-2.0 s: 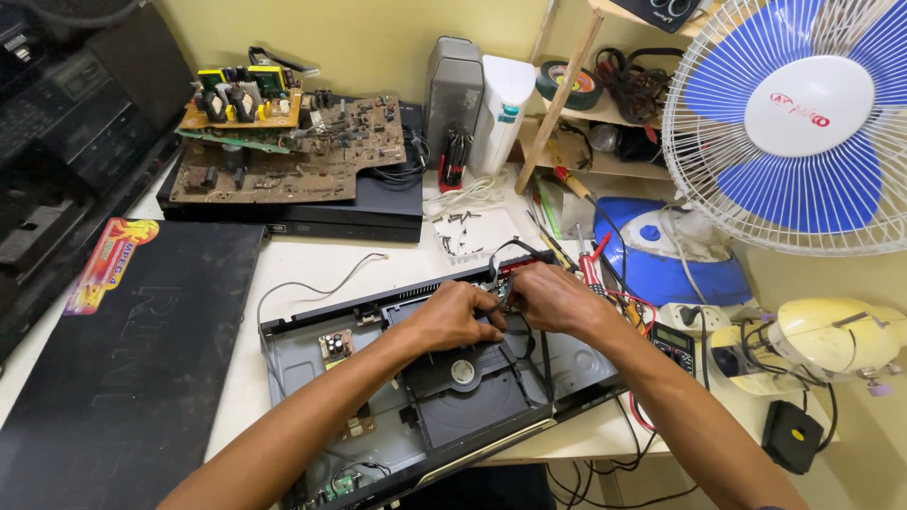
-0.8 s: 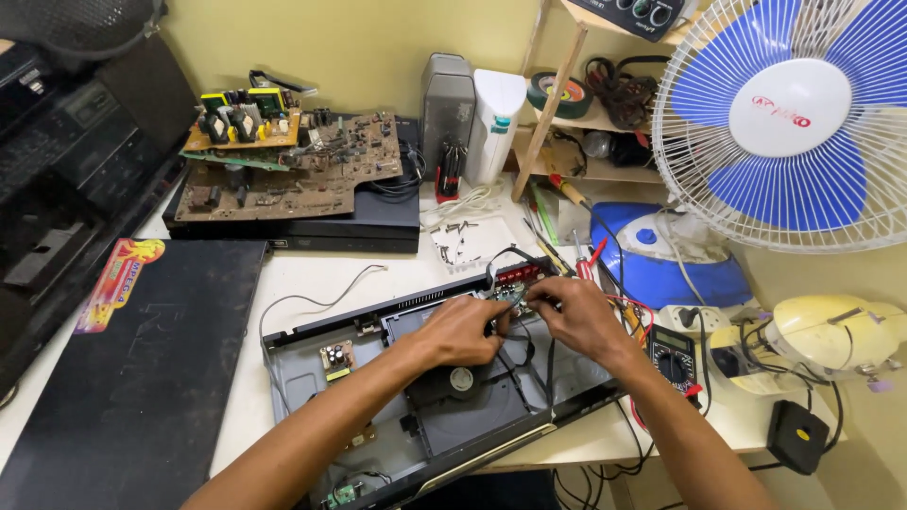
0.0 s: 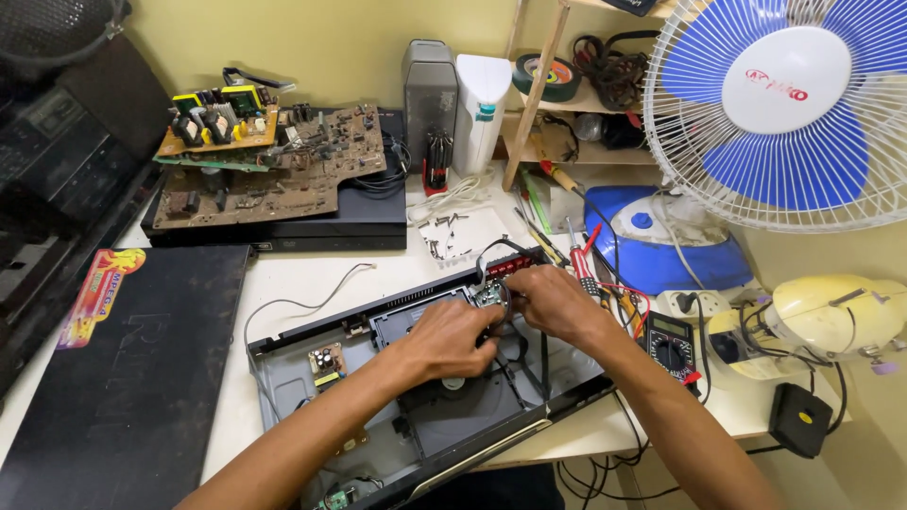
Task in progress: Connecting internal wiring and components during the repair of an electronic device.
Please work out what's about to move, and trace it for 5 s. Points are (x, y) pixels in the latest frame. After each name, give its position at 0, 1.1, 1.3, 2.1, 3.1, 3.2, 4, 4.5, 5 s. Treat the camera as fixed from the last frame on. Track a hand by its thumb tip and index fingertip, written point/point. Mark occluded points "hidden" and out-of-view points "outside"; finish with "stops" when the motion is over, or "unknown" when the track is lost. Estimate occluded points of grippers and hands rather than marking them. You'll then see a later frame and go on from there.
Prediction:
black wire harness with white connectors: hidden hidden hidden hidden hidden (489, 249) (456, 260) (453, 272) (445, 247)
left hand: (485, 350)/(489, 345) (509, 354)/(503, 341) (505, 355)/(502, 343) (502, 356)/(498, 348) (481, 319)/(490, 322) (474, 299)/(488, 305) (408, 295)/(433, 306) (390, 327)/(396, 336) (382, 275)/(392, 281)
right hand: (521, 302)/(516, 305) (522, 295)/(523, 308) (526, 299)/(520, 307) (522, 297)/(516, 309) (523, 295)/(514, 287) (530, 285)/(523, 272) (529, 261)/(525, 248) (534, 266)/(533, 255) (535, 285)/(527, 270)

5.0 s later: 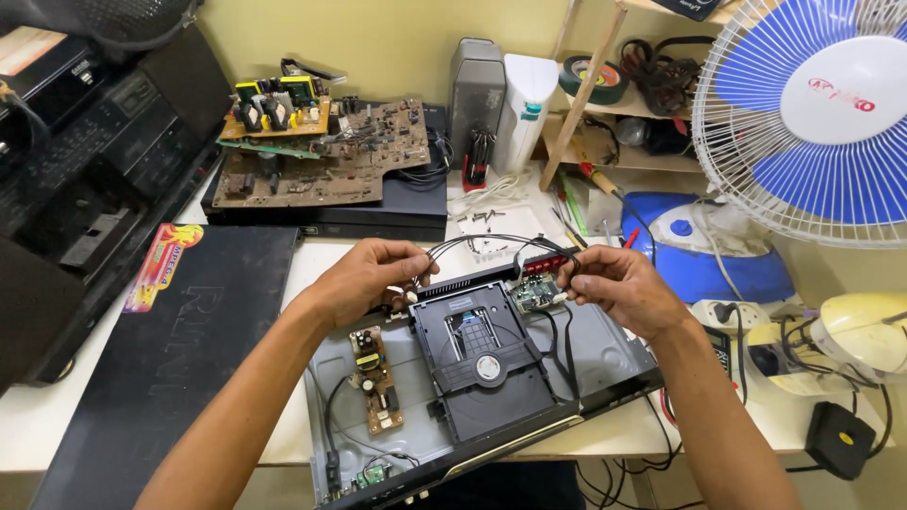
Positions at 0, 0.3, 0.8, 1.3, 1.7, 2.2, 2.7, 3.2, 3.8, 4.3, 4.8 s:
black wire harness with white connectors: (489, 238) (469, 243) (462, 253) (458, 306) (458, 311) (463, 304) (523, 306) (524, 334) (422, 362) (382, 385) (389, 386)
left hand: (428, 260)/(437, 268) (406, 227)/(416, 238) (399, 287)/(408, 268) (389, 302)/(400, 301) (391, 309)/(399, 305) (387, 311)/(399, 309) (489, 351)/(500, 338) (494, 316)/(501, 296) (394, 310)/(402, 300) (376, 318)/(380, 315) (385, 318)/(387, 313)
right hand: (574, 281)/(567, 266) (554, 324)/(545, 308) (551, 314)/(544, 299) (527, 312)/(522, 302) (524, 313)/(517, 304) (532, 293)/(526, 282) (553, 260)/(553, 246) (533, 272)/(539, 257) (423, 303)/(417, 302) (401, 306)/(399, 314) (408, 306)/(411, 315)

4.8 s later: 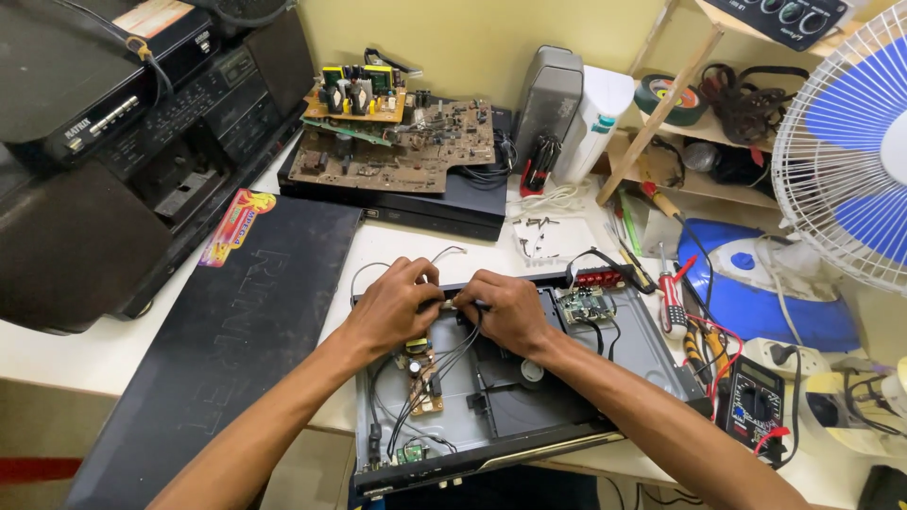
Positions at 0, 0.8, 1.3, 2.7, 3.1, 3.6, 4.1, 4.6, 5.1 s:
black wire harness with white connectors: (432, 371) (624, 342) (619, 335) (644, 388) (648, 384) (506, 293) (483, 251) stops
left hand: (436, 305)/(438, 301) (582, 270)/(590, 265) (604, 274)/(614, 263) (626, 461)/(636, 456) (612, 464)/(610, 480) (521, 320)/(535, 318) (502, 279)/(508, 272) (501, 285)/(504, 278) (498, 288)/(501, 283)
right hand: (461, 297)/(463, 306) (605, 267)/(607, 259) (620, 269)/(625, 260) (621, 303)/(620, 290) (620, 314)/(617, 299) (640, 297)/(639, 280) (629, 298)/(620, 293) (632, 282)/(621, 280) (627, 283)/(622, 282)

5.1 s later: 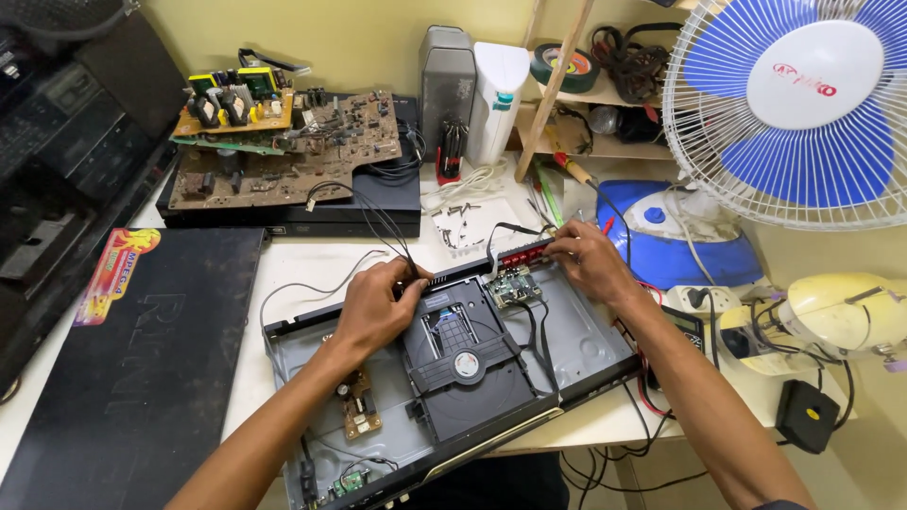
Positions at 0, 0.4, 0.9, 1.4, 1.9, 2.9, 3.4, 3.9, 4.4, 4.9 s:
black wire harness with white connectors: (405, 252) (405, 253) (405, 250) (407, 249) (405, 248) (475, 243) (444, 237) (436, 232) stops
left hand: (424, 287)/(426, 280) (422, 287)/(424, 281) (423, 288)/(424, 282) (423, 289)/(426, 281) (423, 288)/(425, 281) (475, 268)/(486, 270) (445, 266)/(451, 261) (438, 262)/(444, 257) stops
right hand: (554, 256)/(549, 256) (555, 256)/(548, 258) (548, 262)/(545, 258) (547, 260)/(547, 258) (549, 264)/(547, 245) (532, 270)/(539, 253) (518, 289)/(510, 287) (510, 297)/(503, 294) (507, 299)/(496, 297) (512, 294)/(499, 286)

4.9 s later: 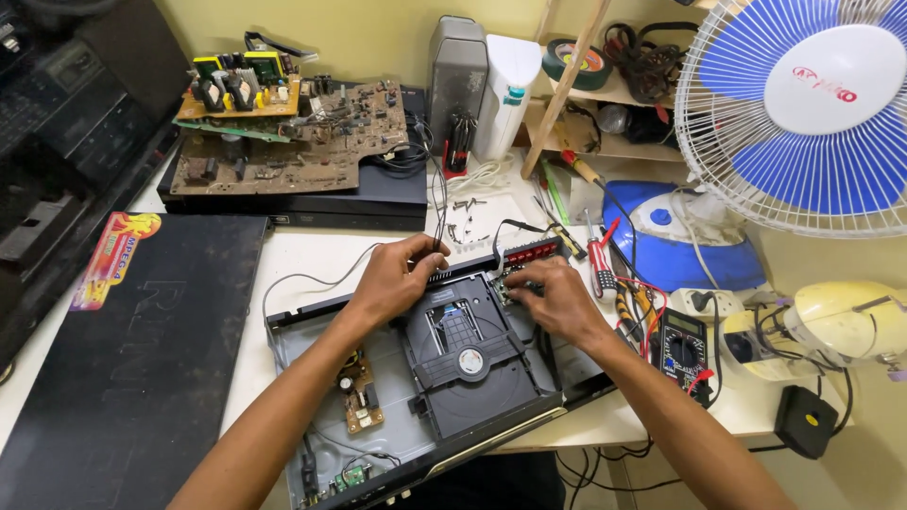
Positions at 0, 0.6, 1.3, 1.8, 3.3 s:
black wire harness with white connectors: (441, 229) (442, 229) (442, 227) (437, 225) (424, 219)
left hand: (440, 258)/(448, 254) (440, 260)/(448, 256) (441, 260)/(450, 256) (437, 254)/(447, 252) (429, 240)/(433, 230)

